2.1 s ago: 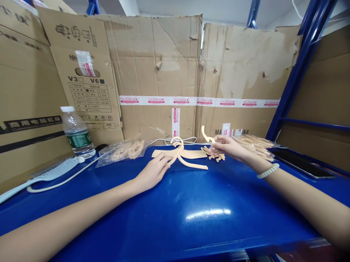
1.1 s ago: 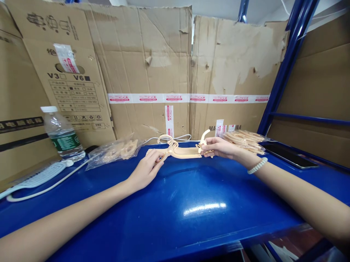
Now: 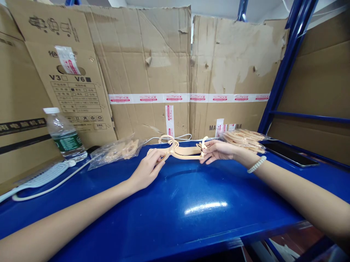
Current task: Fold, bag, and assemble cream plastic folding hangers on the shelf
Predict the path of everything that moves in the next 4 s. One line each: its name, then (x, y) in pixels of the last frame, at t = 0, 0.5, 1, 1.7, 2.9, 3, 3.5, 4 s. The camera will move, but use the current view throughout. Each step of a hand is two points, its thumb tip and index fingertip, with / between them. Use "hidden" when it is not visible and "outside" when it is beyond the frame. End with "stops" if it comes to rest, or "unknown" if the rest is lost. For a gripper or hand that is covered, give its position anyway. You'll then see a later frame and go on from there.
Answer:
cream plastic hanger body: (171, 151) (171, 152) (171, 151) (172, 153) (169, 154) (171, 160) (175, 172) (175, 172)
cream curved hanger extension arm: (203, 143) (203, 141) (203, 141) (203, 144) (210, 141) (207, 155) (210, 179) (223, 177)
left hand: (165, 160)/(169, 158) (164, 161)/(168, 159) (164, 160)/(169, 158) (164, 161)/(169, 159) (157, 162)/(160, 161) (160, 166)/(162, 166) (165, 176)/(165, 176) (165, 176)/(165, 177)
right hand: (201, 154)/(203, 150) (198, 153)/(201, 149) (199, 151)/(201, 147) (198, 156)/(202, 150) (212, 140)/(212, 141) (214, 144)/(214, 144) (217, 184)/(207, 177) (227, 182)/(228, 175)

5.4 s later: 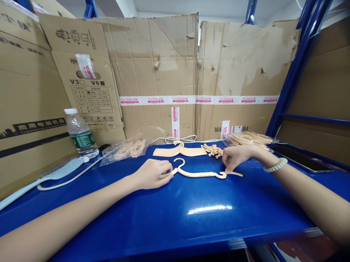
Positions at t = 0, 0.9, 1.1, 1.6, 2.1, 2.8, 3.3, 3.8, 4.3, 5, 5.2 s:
cream plastic hanger body: hidden hidden hidden (180, 151) (177, 154) (171, 138) (178, 146) stops
cream curved hanger extension arm: hidden hidden hidden hidden hidden (213, 130) (217, 130) (215, 142) (214, 142) (214, 138) (215, 137)
left hand: (172, 174)/(170, 175) (161, 160)/(164, 158) (161, 160)/(165, 158) (160, 161)/(165, 157) (160, 159)/(164, 159) (160, 155)/(160, 156) (163, 157)/(163, 159) stops
right hand: (227, 176)/(234, 171) (222, 147)/(221, 148) (218, 147)/(223, 151) (215, 151)/(223, 154) unknown

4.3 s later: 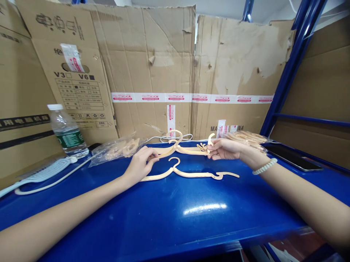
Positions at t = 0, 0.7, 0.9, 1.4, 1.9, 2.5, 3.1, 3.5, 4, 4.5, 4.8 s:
cream plastic hanger body: (176, 147) (175, 147) (175, 146) (175, 145) (174, 143) (170, 160) (172, 171) (172, 170) (173, 170) stops
cream curved hanger extension arm: (210, 141) (210, 138) (211, 136) (212, 134) (214, 132) (215, 135) (224, 164) (225, 174) (218, 167) stops
left hand: (157, 156)/(157, 159) (156, 156)/(157, 160) (156, 156)/(156, 159) (154, 156)/(158, 156) (149, 156)/(154, 158) (141, 169)/(144, 170) (138, 183)/(143, 186) (143, 180)/(145, 183) (146, 183)/(145, 181) (145, 181)/(145, 179) (152, 165)/(153, 166)
right hand: (207, 151)/(209, 147) (204, 150)/(209, 146) (204, 148)/(209, 144) (205, 146)/(210, 142) (202, 143)/(211, 141) (210, 137)/(209, 138) (224, 165)/(228, 167) (225, 175)/(228, 173) (195, 182)/(195, 175) (197, 177)/(198, 175) (195, 170)/(197, 170)

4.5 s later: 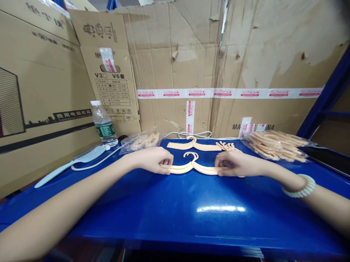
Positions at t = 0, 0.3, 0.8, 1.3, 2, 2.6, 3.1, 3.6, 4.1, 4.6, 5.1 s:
cream plastic hanger body: hidden hidden hidden hidden (193, 145) (193, 145) (194, 145) (194, 133) (191, 137) stops
left hand: (168, 171)/(167, 170) (173, 157)/(174, 159) (174, 148)/(176, 144) (172, 149)/(176, 147) (169, 149)/(172, 149) (169, 151)/(172, 152) (168, 148)/(172, 150) (176, 145)/(180, 140) (176, 148)/(182, 148) stops
right hand: (219, 174)/(219, 173) (217, 167)/(219, 168) (221, 149)/(216, 146) (219, 151)/(212, 147) (223, 147)/(220, 146) (219, 149)/(217, 150) (220, 150)/(220, 151) (221, 147)/(224, 148) (227, 152)/(225, 148) (234, 130)/(231, 130) (227, 139)/(231, 137)

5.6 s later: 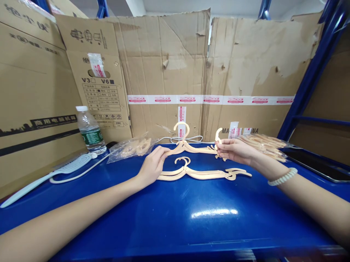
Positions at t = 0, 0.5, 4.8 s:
cream plastic hanger body: (183, 143) (183, 144) (186, 175)
cream curved hanger extension arm: (218, 138) (218, 141) (246, 185)
left hand: (166, 153)/(172, 154) (166, 154)/(172, 154) (191, 218)/(197, 204)
right hand: (215, 146)/(218, 146) (215, 148)/(217, 148) (202, 148)/(200, 149)

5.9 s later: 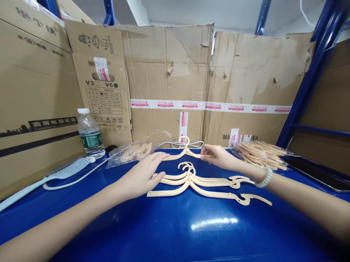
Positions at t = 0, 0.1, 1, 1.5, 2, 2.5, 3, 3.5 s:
cream plastic hanger body: (186, 150) (188, 150) (186, 156) (186, 156) (185, 157) (185, 158) (188, 162) (190, 165)
left hand: (164, 171)/(171, 156) (165, 169)/(169, 154) (169, 173)/(173, 175) (170, 172)/(173, 175) (168, 173)/(172, 175) (168, 173)/(173, 175) (169, 175)/(175, 175) (169, 177)/(176, 175)
right hand: (201, 157)/(203, 157) (204, 159)/(207, 159) (229, 159)/(226, 158) (229, 155)/(227, 157) (226, 152)/(225, 155) (223, 165)/(221, 160) (221, 167)/(223, 167) (220, 170)/(226, 168)

